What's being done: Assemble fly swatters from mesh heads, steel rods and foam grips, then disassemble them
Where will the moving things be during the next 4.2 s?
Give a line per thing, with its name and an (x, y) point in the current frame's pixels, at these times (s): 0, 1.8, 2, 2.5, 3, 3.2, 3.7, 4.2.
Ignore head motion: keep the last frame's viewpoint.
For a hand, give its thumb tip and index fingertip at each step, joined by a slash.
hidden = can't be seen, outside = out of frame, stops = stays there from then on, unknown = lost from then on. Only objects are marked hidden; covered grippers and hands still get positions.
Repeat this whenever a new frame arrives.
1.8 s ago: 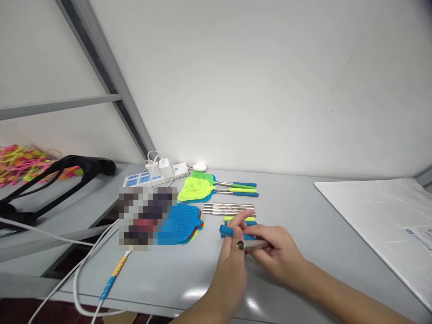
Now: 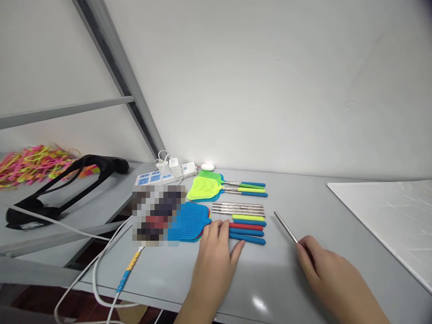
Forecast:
steel rod: (294, 238) (285, 196) (280, 191) (239, 199) (236, 203) stops
right hand: (297, 247)/(301, 260) (289, 204)/(272, 195) (275, 196)/(270, 199) (238, 199)/(235, 201) (234, 200)/(232, 206) (238, 198)/(232, 201) (271, 228)/(275, 210) (261, 230)/(270, 212)

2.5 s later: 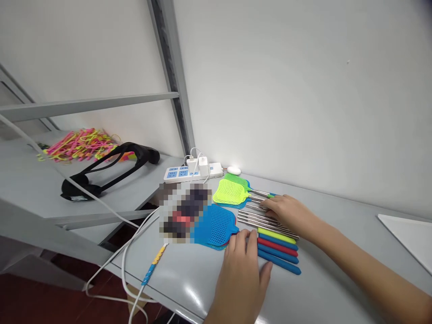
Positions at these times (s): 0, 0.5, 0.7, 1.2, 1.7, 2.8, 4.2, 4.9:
neon yellow mesh head: (229, 193) (229, 193) (229, 193) (229, 193) (229, 193) hidden (276, 191) (243, 226)
steel rod: (259, 196) (259, 196) (259, 196) (259, 196) (259, 196) hidden (367, 224) (287, 242)
neon yellow foam grip: (283, 203) (283, 203) (283, 203) (283, 203) (283, 203) (314, 209) outside hidden
left hand: (265, 262)/(260, 233) (265, 262)/(260, 234) (266, 262)/(260, 235) (265, 258)/(257, 234) (265, 258)/(258, 234) (292, 173)/(288, 174) (273, 186)/(267, 178) (217, 244)/(219, 225)
right hand: (268, 210)/(263, 212) (265, 211)/(260, 216) (271, 210)/(262, 211) (317, 257)/(319, 235) (305, 256)/(312, 235) (276, 194)/(273, 195) (354, 220)/(356, 222) (276, 238)/(268, 240)

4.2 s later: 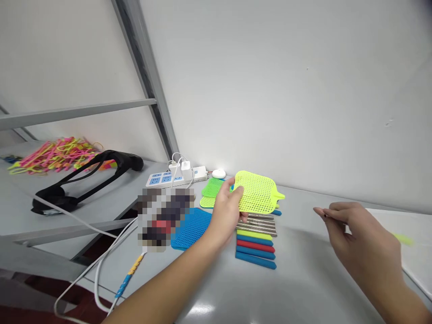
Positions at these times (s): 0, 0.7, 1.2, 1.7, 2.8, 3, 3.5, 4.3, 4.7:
neon yellow mesh head: (256, 193) (222, 229) (194, 230) stops
steel rod: (334, 219) (263, 242) hidden hidden hidden hidden hidden (309, 279) (423, 206)
neon yellow foam grip: (402, 238) hidden hidden (278, 251) (271, 219) (257, 212) (284, 265) (289, 302) (250, 285)
left hand: (247, 188)/(243, 180) (189, 249)/(190, 230) (185, 268)/(191, 247) (289, 256)/(282, 235) (283, 230)/(278, 225) (285, 236)/(277, 233) (284, 276)/(265, 257) (314, 292)/(281, 307) (261, 266)/(251, 300)
right hand: (320, 216)/(322, 218) (249, 239)/(242, 241) (212, 237)/(209, 238) (306, 210)/(308, 241) (288, 231)/(288, 248) (291, 233)/(294, 256) (297, 274)/(311, 296) (321, 280)/(312, 275) outside/(419, 208)

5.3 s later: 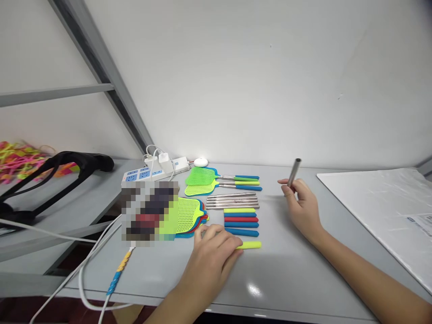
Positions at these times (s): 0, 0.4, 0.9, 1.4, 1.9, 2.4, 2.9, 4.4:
steel rod: (294, 175) (313, 200) (299, 206) (284, 231) (266, 219) (233, 196) stops
green mesh head: (200, 176) (200, 176) (200, 176) (200, 176) (200, 176) (200, 176) (200, 176) (207, 153)
steel rod: (226, 178) (226, 178) (226, 178) (226, 178) (226, 178) (226, 178) (226, 178) (231, 166)
left hand: (239, 251)/(243, 252) (233, 240)/(237, 242) (237, 241)/(234, 221) (245, 249)/(252, 256) (228, 232)/(235, 238) (218, 234)/(206, 212) (239, 250)/(243, 245) (234, 249)/(239, 243)
right hand: (285, 188)/(279, 186) (291, 188)/(287, 188) (292, 190)/(297, 208) (274, 216)/(287, 231) (277, 208)/(274, 219) (258, 197)/(255, 198) (239, 191)/(238, 192) (227, 167)/(227, 166)

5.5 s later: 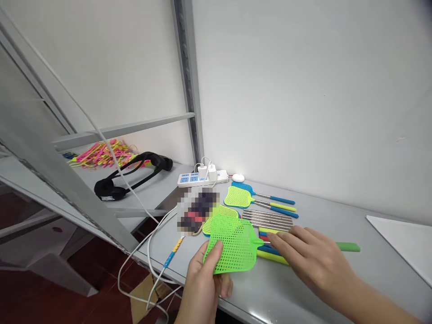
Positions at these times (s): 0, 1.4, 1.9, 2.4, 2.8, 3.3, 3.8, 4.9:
green mesh head: (232, 243) (224, 222) (221, 217) stops
steel rod: (277, 244) (248, 222) (284, 225) (321, 254) (341, 284) hidden hidden hidden
green foam grip: (346, 247) hidden hidden (284, 257) (295, 264) (293, 288) (307, 291) (303, 249)
left hand: (224, 240)/(226, 245) (216, 236)/(213, 253) (238, 247)/(239, 231) (286, 262)/(282, 262) (296, 263)/(293, 268) (301, 299)/(287, 300) (303, 296)/(296, 305) (296, 255)/(290, 245)
right hand: (282, 251)/(267, 240) (240, 223)/(238, 227) (267, 220)/(267, 232) (326, 249)/(323, 255) (346, 290)/(333, 286) (316, 305)/(326, 321) (326, 292)/(336, 306) (315, 256)/(319, 268)

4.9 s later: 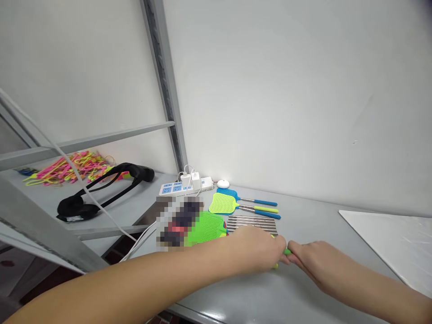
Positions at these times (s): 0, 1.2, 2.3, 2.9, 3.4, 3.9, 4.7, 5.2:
steel rod: hidden hidden hidden (273, 252) (279, 254) (285, 256) (307, 213) (314, 234)
green foam grip: (286, 252) (268, 222) (263, 250) (258, 255) (269, 255) (278, 254) (281, 272) (265, 268)
left hand: (278, 259)/(272, 250) (256, 220)/(256, 224) (259, 255)/(248, 252) (269, 252)/(251, 267) (267, 235)/(262, 239) (270, 259)/(261, 261) (288, 277)/(286, 277) (257, 268)/(258, 270)
right hand: (294, 258)/(299, 270) (270, 227)/(278, 237) (287, 262)/(279, 264) (282, 244)/(281, 252) (279, 239)/(284, 254) (285, 262)/(295, 277) (309, 214)/(301, 207) (303, 220)/(298, 216)

